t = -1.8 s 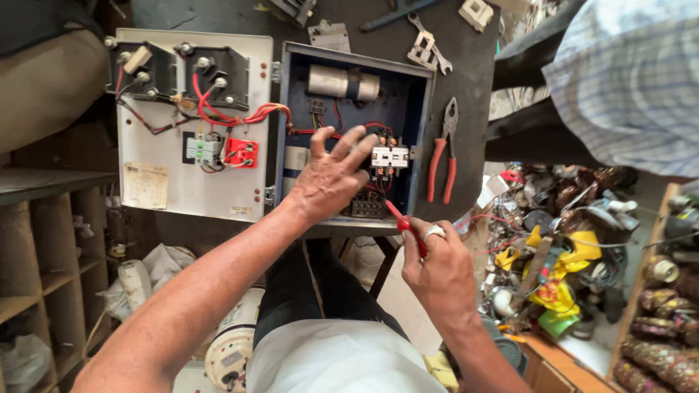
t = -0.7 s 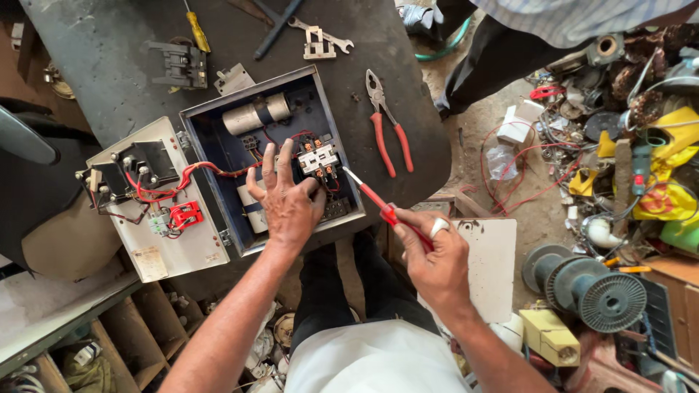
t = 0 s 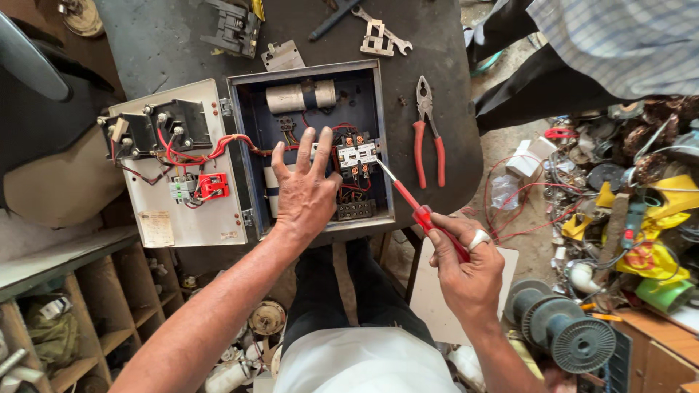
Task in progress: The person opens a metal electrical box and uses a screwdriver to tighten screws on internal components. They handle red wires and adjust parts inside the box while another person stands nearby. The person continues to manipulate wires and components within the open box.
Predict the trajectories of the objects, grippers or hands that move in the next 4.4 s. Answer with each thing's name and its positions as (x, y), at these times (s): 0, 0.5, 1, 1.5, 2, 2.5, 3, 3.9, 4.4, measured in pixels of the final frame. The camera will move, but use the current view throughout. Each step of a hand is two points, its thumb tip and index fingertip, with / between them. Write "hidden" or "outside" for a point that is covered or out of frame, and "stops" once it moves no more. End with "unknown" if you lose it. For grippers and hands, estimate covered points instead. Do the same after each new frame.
red-handled screwdriver: (423, 215) (422, 210) (430, 213) (431, 216) (400, 234) (382, 225) (380, 235) (384, 210) (376, 202)
left hand: (328, 185)/(330, 183) (335, 190)/(341, 191) (333, 188)/(339, 187) (328, 188)/(340, 189) (334, 193)/(342, 184) (344, 193)/(346, 192) (343, 191)/(347, 191) (338, 201)/(343, 194) (341, 193)/(340, 194)
right hand: (433, 234)/(433, 218) (435, 231)/(435, 215) (439, 236)/(441, 219) (440, 237)/(442, 221) (407, 257)/(413, 242) (385, 244)/(390, 240) (382, 266)/(406, 262) (378, 240)/(399, 229) (380, 231)/(371, 216)

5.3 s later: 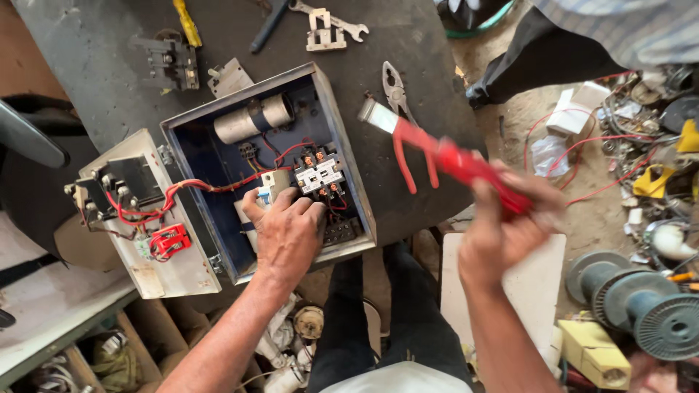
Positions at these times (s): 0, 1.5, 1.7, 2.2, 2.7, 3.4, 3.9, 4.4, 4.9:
red-handled screwdriver: (450, 158) (362, 140) stops
left hand: (315, 214)/(316, 212) (314, 209)/(320, 201) (298, 207)/(317, 199) (297, 198)/(315, 197) (304, 200)/(314, 197) (315, 198)/(318, 201) (300, 182)/(308, 188) (301, 181)/(303, 181) (284, 171)/(297, 173)
right hand: (480, 183)/(512, 186) (312, 214)/(333, 191) (312, 211)/(332, 193) (310, 205)/(327, 191) (318, 211)/(325, 200) (278, 239)/(291, 232) (269, 224)/(287, 216) (262, 222)/(280, 210) (252, 211)/(264, 211)

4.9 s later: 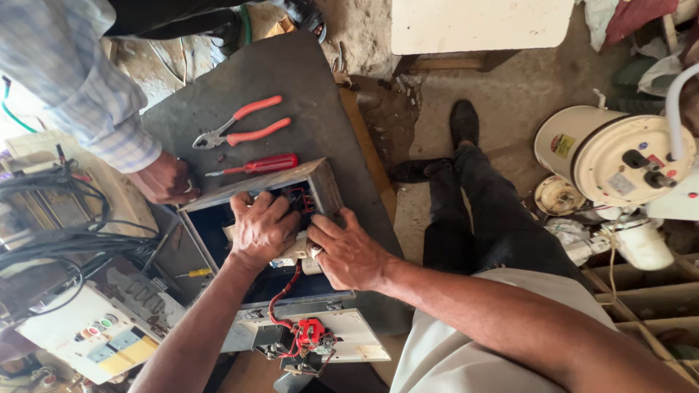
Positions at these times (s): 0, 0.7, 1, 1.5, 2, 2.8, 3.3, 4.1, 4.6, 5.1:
left hand: (296, 228)/(297, 219) (290, 232)/(291, 220) (295, 234)/(294, 224) (299, 235)/(303, 222) (299, 232)/(303, 220) (304, 227)/(306, 217) (311, 208)/(284, 177) (323, 219)/(261, 173) (307, 219)/(267, 172) (299, 213)/(266, 171)
right hand: (320, 263)/(326, 251) (317, 269)/(323, 258) (318, 272)/(325, 263) (327, 275)/(326, 262) (326, 277)/(331, 266) (330, 269)/(334, 258) (344, 259)/(342, 248) (348, 264)/(336, 240) (335, 262)/(335, 238) (340, 266)/(327, 198)

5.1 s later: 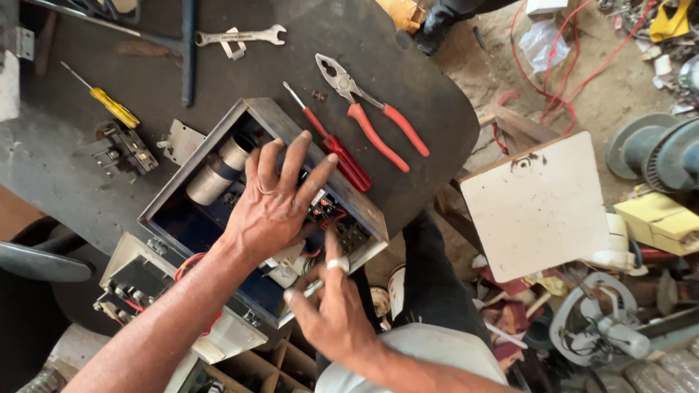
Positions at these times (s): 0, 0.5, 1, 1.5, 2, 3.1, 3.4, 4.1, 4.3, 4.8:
red-handled screwdriver: (331, 142) (331, 142) (331, 142) (331, 142) (331, 142) (331, 142) (346, 129) (335, 311) (342, 283) (350, 263)
left hand: (300, 202)/(333, 156) (304, 213)/(333, 157) (311, 218)/(334, 159) (310, 204)/(333, 156) (310, 197)/(335, 153) (321, 218)/(340, 146) (334, 205)/(355, 137) (346, 183)/(365, 127) (342, 201)/(361, 131) (343, 187)/(364, 128)
right hand: (294, 293)/(335, 224) (312, 263)/(339, 215) (312, 252)/(329, 215) (304, 259)/(329, 212) (315, 255)/(341, 205) (364, 167)/(365, 119) (382, 154)/(375, 114) (396, 268)/(408, 270) (390, 248)/(406, 240) (395, 232)/(414, 218)

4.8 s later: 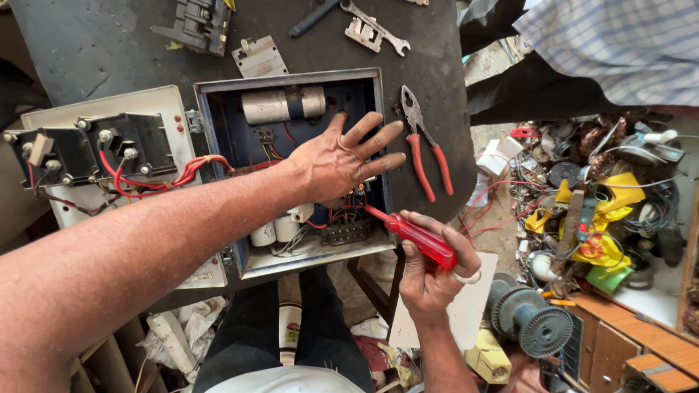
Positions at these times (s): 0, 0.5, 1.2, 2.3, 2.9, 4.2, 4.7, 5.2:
red-handled screwdriver: (410, 234) (406, 232) (400, 223) (402, 219) (399, 220) (395, 219) (398, 220) (501, 238)
left hand: (346, 191)/(402, 156) (343, 193)/(402, 157) (336, 194)/(399, 155) (334, 196)/(397, 156) (342, 195)/(398, 158) (337, 195)/(396, 157) (330, 198)/(393, 155) (319, 204)/(393, 149)
right hand: (405, 241)/(445, 232) (396, 239)/(437, 227) (381, 227)/(418, 200) (380, 226)/(419, 188) (374, 224)/(420, 195) (374, 221)/(409, 197) (375, 218)/(412, 196) (480, 233)/(558, 231)

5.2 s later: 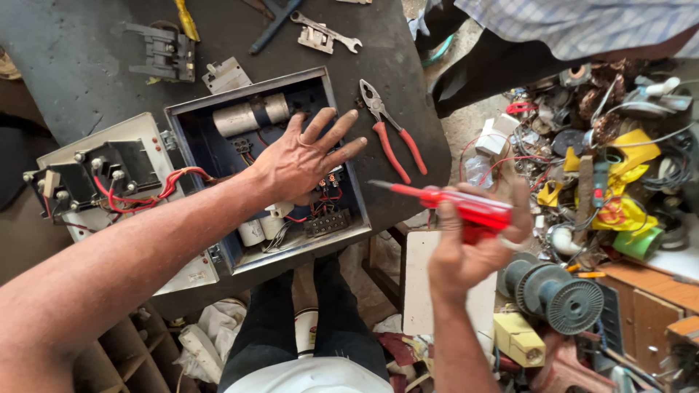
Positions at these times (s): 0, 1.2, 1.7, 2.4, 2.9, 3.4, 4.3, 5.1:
red-handled screwdriver: (446, 200) (376, 162) stops
long loose red wire: (486, 164) (486, 164) (486, 164) (486, 164) (486, 164) (457, 229) (573, 363) (454, 390)
left hand: (306, 202)/(364, 140) (194, 316)/(189, 309) (201, 331)/(205, 300) (422, 295)/(438, 247) (429, 287)/(426, 217) (416, 270)/(416, 206) (560, 378)/(550, 357) (400, 370)/(417, 332)
right hand: (445, 203)/(514, 189) (419, 213)/(426, 202) outside (397, 392)/(394, 391) (478, 247)/(481, 251) (451, 231)/(459, 233) (552, 392)/(570, 388) outside

